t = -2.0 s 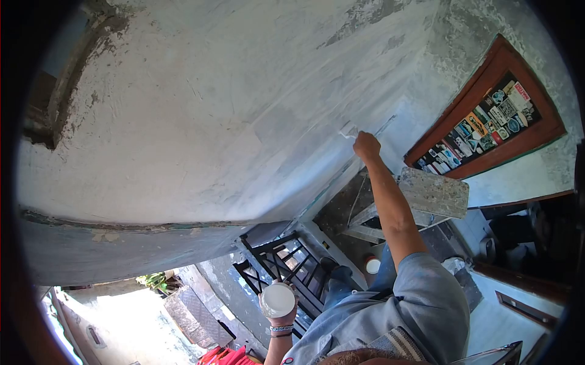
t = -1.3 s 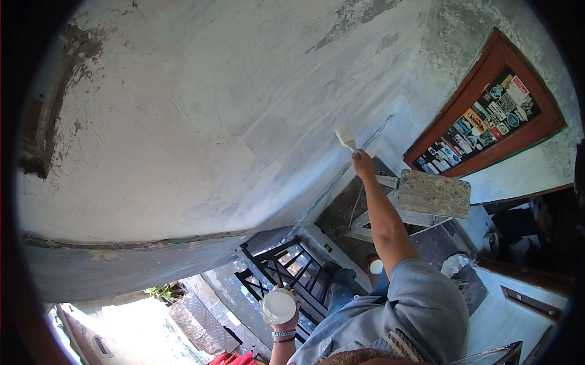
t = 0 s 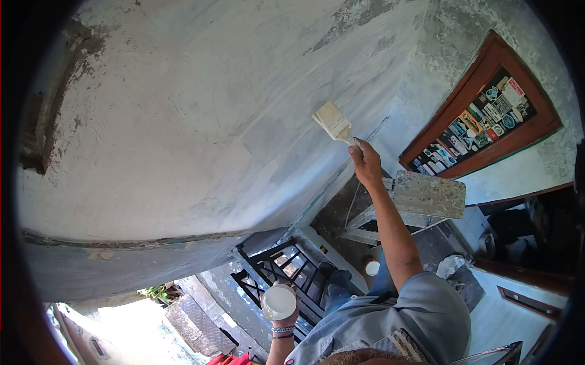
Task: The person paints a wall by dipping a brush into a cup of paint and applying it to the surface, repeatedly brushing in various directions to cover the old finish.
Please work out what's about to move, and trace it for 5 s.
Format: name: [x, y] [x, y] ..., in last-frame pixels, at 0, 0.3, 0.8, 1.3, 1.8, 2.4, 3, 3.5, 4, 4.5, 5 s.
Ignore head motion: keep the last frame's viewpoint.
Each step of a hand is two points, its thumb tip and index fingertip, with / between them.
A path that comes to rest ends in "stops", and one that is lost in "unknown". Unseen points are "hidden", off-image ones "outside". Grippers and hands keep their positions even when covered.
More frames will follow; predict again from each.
white paintbrush: [336, 127] [347, 150] [318, 166] [295, 117] [319, 172] [174, 26] [214, 68] [191, 28] hidden [181, 112] [217, 334]
white paint cup: [279, 302] [280, 306] [281, 302] [272, 302] [260, 307] [260, 295] [252, 292] [251, 291] [254, 294] [253, 289] [247, 272]
left hand: [259, 296]/[278, 284] [260, 301]/[278, 288] [260, 295]/[279, 282] [252, 296]/[270, 283] [242, 305]/[258, 292] [239, 293]/[254, 284] [231, 287]/[249, 278] [227, 285]/[247, 274] [229, 287]/[250, 276] [229, 284]/[249, 273] [216, 269]/[233, 254]
right hand: [351, 148]/[354, 139] [355, 162]/[359, 160] [326, 176]/[332, 175] [326, 154]/[330, 146] [331, 180]/[339, 178] [223, 64]/[245, 53] [265, 100]/[284, 88] [281, 76]/[242, 40] unknown

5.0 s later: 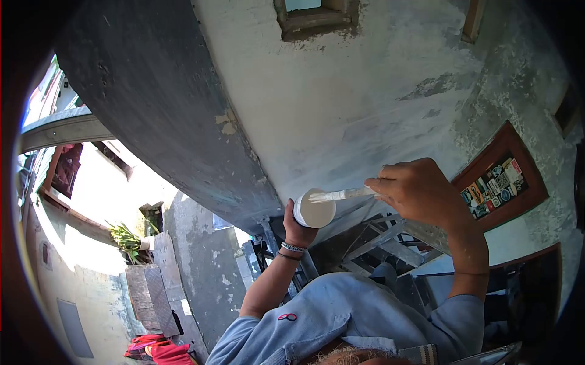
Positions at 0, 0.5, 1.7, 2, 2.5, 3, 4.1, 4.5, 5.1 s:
white paintbrush: [340, 194] [333, 203] [350, 78] [375, 52] [375, 52] [398, 58] [396, 21] [385, 39] [324, 46]
white paint cup: [314, 209] [318, 201] [320, 135] [309, 143] [295, 183] [287, 197] [276, 219] [280, 221] [285, 223]
left hand: [289, 200]/[311, 192] [291, 195]/[315, 184] [294, 138]/[314, 125] [285, 145]/[304, 133] [271, 179]/[292, 169] [265, 196]/[286, 183] [254, 218]/[275, 205] [257, 220]/[279, 208] [262, 219]/[283, 209]
right hand: [383, 196]/[373, 183] [358, 203]/[355, 196] [387, 96]/[385, 83] [408, 70]/[405, 65] [404, 68]/[399, 64] [425, 76]/[419, 75] [406, 57]/[408, 48] [400, 75]/[403, 68] [358, 77]/[359, 73]

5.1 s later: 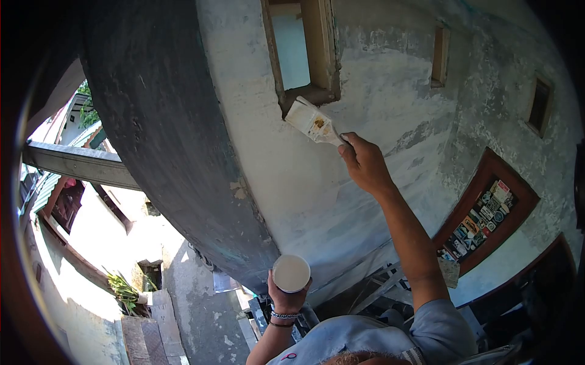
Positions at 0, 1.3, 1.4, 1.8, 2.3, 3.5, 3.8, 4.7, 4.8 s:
white paintbrush: [315, 124] [317, 141] [318, 131] [314, 122] [329, 115] [326, 96] [336, 89] [322, 104] [316, 107]
right hand: [343, 148]/[344, 143] [349, 165]/[346, 150] [356, 149]/[351, 134] [352, 130]/[342, 118] [371, 123]/[361, 110] [363, 93]/[355, 86] [380, 89]/[371, 81] [362, 107]/[356, 98] [354, 113]/[349, 105]

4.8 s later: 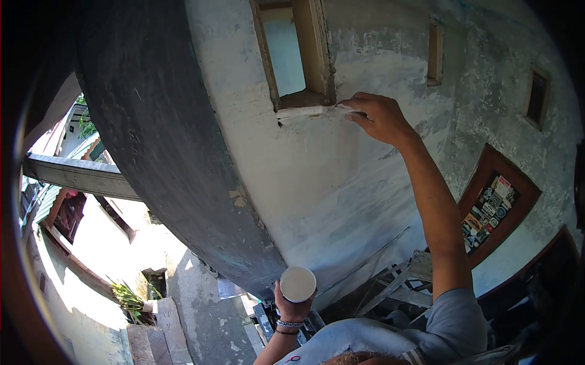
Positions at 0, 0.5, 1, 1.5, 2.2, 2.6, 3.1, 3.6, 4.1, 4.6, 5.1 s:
white paintbrush: [312, 112] [314, 132] [332, 115] [339, 102] [348, 105] [324, 143] [329, 121] [357, 127] [348, 146] [352, 149] [355, 105]
right hand: [349, 117]/[344, 109] [352, 139]/[347, 129] [373, 117]/[366, 108] [378, 100]/[370, 92] [386, 110]/[381, 100] [348, 165]/[343, 164] [363, 121]/[360, 113] [379, 146]/[376, 147] [362, 170]/[356, 175] [367, 176]/[365, 171] [380, 133]/[381, 120]

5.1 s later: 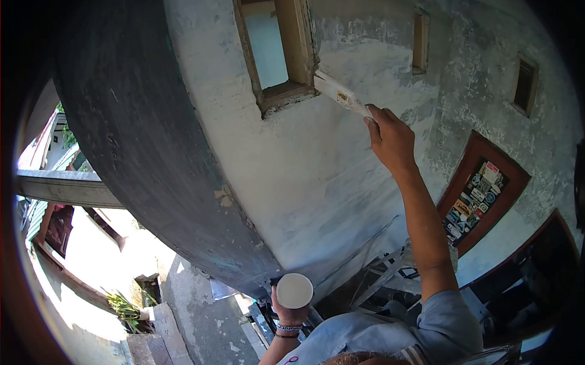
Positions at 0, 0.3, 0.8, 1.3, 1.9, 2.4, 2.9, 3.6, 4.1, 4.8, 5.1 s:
white paintbrush: [341, 95] [339, 101] [340, 99] [325, 91] [315, 98] [299, 107] [320, 111] [354, 99] [354, 102] [344, 189] [339, 131]
white paint cup: [294, 291] [297, 291] [298, 292] [299, 291] [298, 292] [299, 292] [297, 294] [300, 295] [301, 294] [305, 292] [306, 294]
left hand: [272, 289]/[288, 277] [274, 287]/[294, 277] [275, 289]/[292, 277] [275, 288]/[293, 277] [274, 290]/[292, 279] [274, 289]/[292, 278] [274, 290]/[293, 280] [278, 293]/[298, 282] [278, 291]/[298, 281] [283, 288]/[304, 278] [286, 289]/[306, 278]
right hand: [368, 123]/[369, 110] [369, 120]/[369, 110] [373, 115]/[371, 105] [366, 99]/[362, 96] [356, 99]/[352, 95] [335, 119]/[332, 109] [351, 126]/[352, 118] [370, 120]/[365, 123] [374, 126]/[369, 130] [356, 202]/[354, 210] [356, 153]/[348, 166]

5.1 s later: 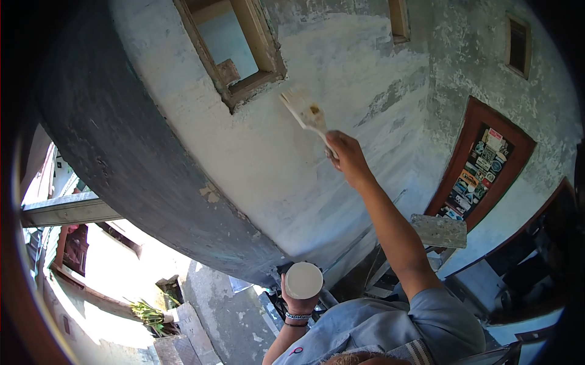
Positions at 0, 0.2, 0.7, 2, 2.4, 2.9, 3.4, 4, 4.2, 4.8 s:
white paintbrush: [309, 113] [288, 127] [332, 191] [331, 213] [332, 227] [323, 205] [326, 243] [290, 200] [299, 222] [284, 217]
white paint cup: [303, 280] [303, 283] [299, 285] [292, 293] [286, 296] [291, 295] [288, 298] [288, 297] [286, 298] [287, 293]
left hand: [283, 277]/[303, 264] [282, 279]/[302, 266] [280, 281]/[299, 269] [290, 287]/[297, 276] [273, 293]/[285, 281] [273, 292]/[291, 278] [269, 297]/[287, 282] [269, 293]/[286, 281] stops
right hand: [330, 133]/[325, 148] [304, 147]/[302, 158] [340, 199]/[343, 209] [343, 225]/[341, 230] [341, 234]/[342, 239] [335, 214]/[338, 220] [336, 251]/[337, 254] [305, 220]/[305, 226] [310, 235]/[313, 239] [303, 231]/[305, 239]

